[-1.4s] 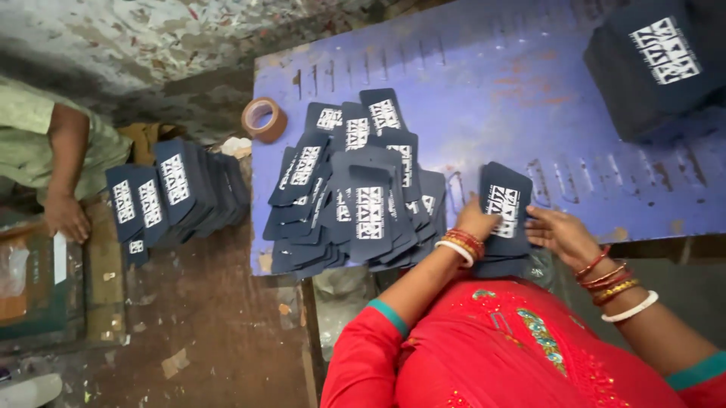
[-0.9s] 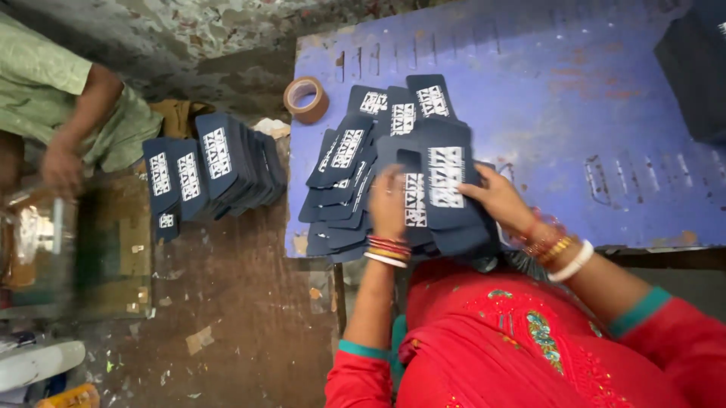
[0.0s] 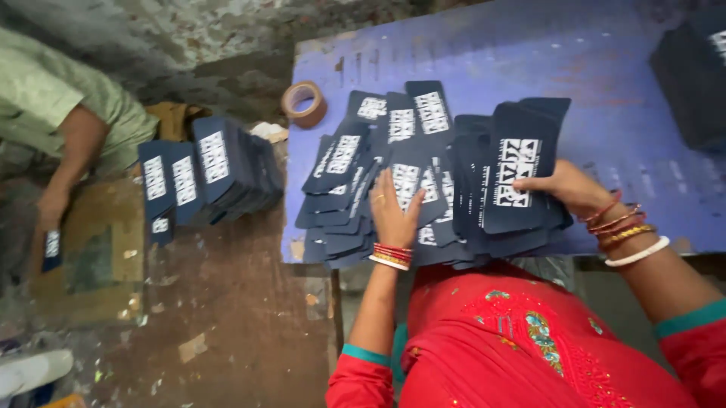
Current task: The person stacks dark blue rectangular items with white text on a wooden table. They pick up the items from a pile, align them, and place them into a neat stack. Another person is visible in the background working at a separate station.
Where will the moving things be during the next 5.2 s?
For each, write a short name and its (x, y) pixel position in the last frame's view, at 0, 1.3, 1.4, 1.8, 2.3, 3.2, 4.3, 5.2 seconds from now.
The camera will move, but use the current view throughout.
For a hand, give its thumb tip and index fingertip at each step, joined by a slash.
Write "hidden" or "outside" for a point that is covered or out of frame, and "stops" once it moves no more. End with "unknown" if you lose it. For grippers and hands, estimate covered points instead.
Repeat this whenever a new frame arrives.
bundle of dark blue printed pieces: (516, 172) (617, 199) (606, 179) (602, 191) outside hidden hidden hidden
bundle of dark blue printed pieces: hidden hidden hidden hidden hidden (466, 206) (512, 160) (432, 182)
left hand: (426, 194)/(391, 171) (610, 221)/(541, 170) (614, 212)/(576, 158) (577, 201)/(581, 165) outside (421, 201)/(415, 181) (383, 200)/(378, 182) (374, 187)/(369, 171)
right hand: (518, 186)/(511, 178) (668, 216)/(692, 154) (643, 194)/(659, 154) (663, 201)/(671, 168) outside (499, 195)/(500, 205) (533, 180)/(542, 162) (445, 172)/(454, 189)

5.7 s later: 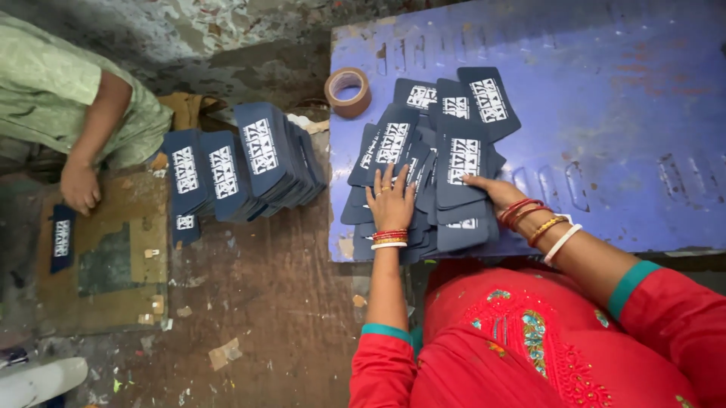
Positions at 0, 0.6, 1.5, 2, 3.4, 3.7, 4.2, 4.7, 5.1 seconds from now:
bundle of dark blue printed pieces: (464, 176) (552, 187) (623, 198) (629, 175) (629, 175) outside outside hidden hidden
single dark blue printed piece: (488, 101) (488, 101) (488, 101) (488, 101) (488, 101) (488, 101) (488, 101) (500, 92) (505, 88)
left hand: (413, 185)/(405, 167) (498, 214)/(454, 157) (570, 222)/(509, 159) (600, 194)/(576, 164) (588, 192)/(584, 167) outside (597, 126)/(586, 94) (371, 272)/(357, 263) (343, 280)/(333, 272)
right hand: (464, 177)/(458, 182) (591, 202)/(593, 173) (699, 224)/(690, 176) (674, 190)/(660, 159) (707, 190)/(693, 148) outside outside (523, 93)/(525, 75) (512, 79)/(513, 85)

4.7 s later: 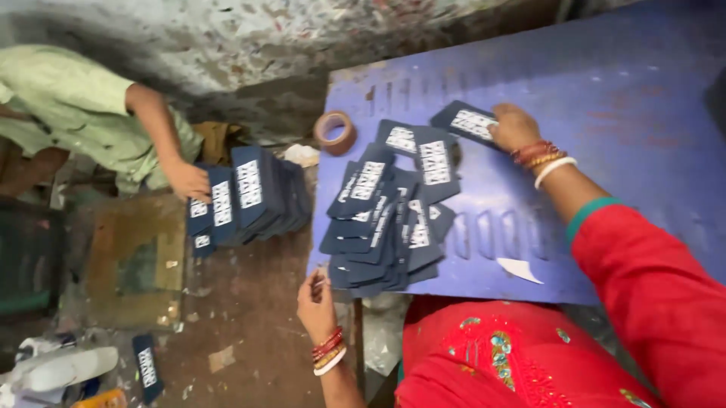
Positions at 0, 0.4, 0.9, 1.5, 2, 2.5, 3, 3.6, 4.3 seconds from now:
thick bunch of dark blue printed pieces: (381, 221) (381, 221) (381, 221) (381, 221) (397, 215) (395, 211) (394, 218) (388, 221) (436, 216)
single dark blue printed piece: (470, 124) (468, 122) (449, 153) (429, 122) (414, 215) (433, 203) (427, 202) (421, 209) (461, 195)
left hand: (325, 282)/(315, 272) (307, 285)/(300, 277) (334, 262)/(330, 250) (374, 170)/(360, 161) (380, 192)/(363, 179) (376, 199)/(361, 194) (384, 214)/(381, 211) (380, 223)/(382, 217) (432, 228)/(441, 216)
right hand: (488, 127)/(492, 110) (473, 116)/(479, 119) (449, 168)/(471, 139) (445, 122)/(446, 109) (431, 219)/(450, 184) (452, 203)/(460, 214) (429, 206)/(429, 213) (417, 229)/(424, 210) (470, 223)/(490, 194)

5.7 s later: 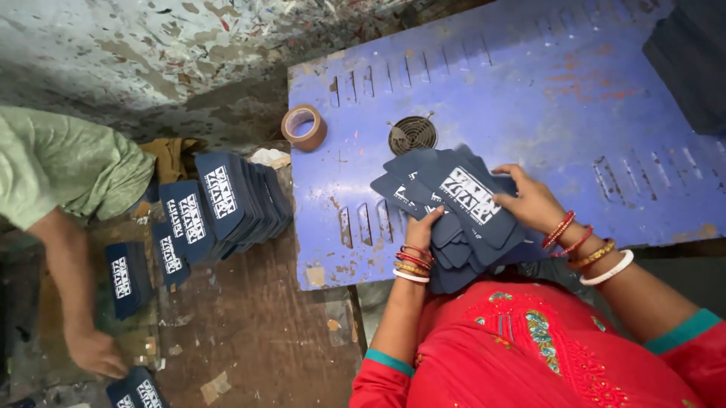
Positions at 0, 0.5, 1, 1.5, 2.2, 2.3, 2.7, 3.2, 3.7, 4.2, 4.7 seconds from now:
thick bunch of dark blue printed pieces: (454, 210) (441, 207) (440, 202) (460, 181) (544, 139) (550, 132) (558, 135) (547, 125) (570, 120) (564, 125) (581, 108)
left hand: (441, 209)/(436, 198) (438, 204)/(428, 194) (426, 196)/(428, 189) (474, 190)/(463, 176) (523, 184)/(475, 135) (525, 175)/(474, 134) (527, 169)/(462, 130) (525, 150)/(493, 114) (551, 158)/(497, 106) (538, 158)/(512, 119) (539, 141)/(498, 126)
right hand: (492, 197)/(494, 173) (463, 232)/(477, 186) (450, 227)/(451, 191) (477, 205)/(490, 151) (555, 130)/(546, 107) (556, 130)/(551, 108) (597, 146)/(599, 91) (583, 160)/(587, 100) (593, 148)/(618, 74) (618, 153)/(621, 102) (659, 58)/(659, 52)

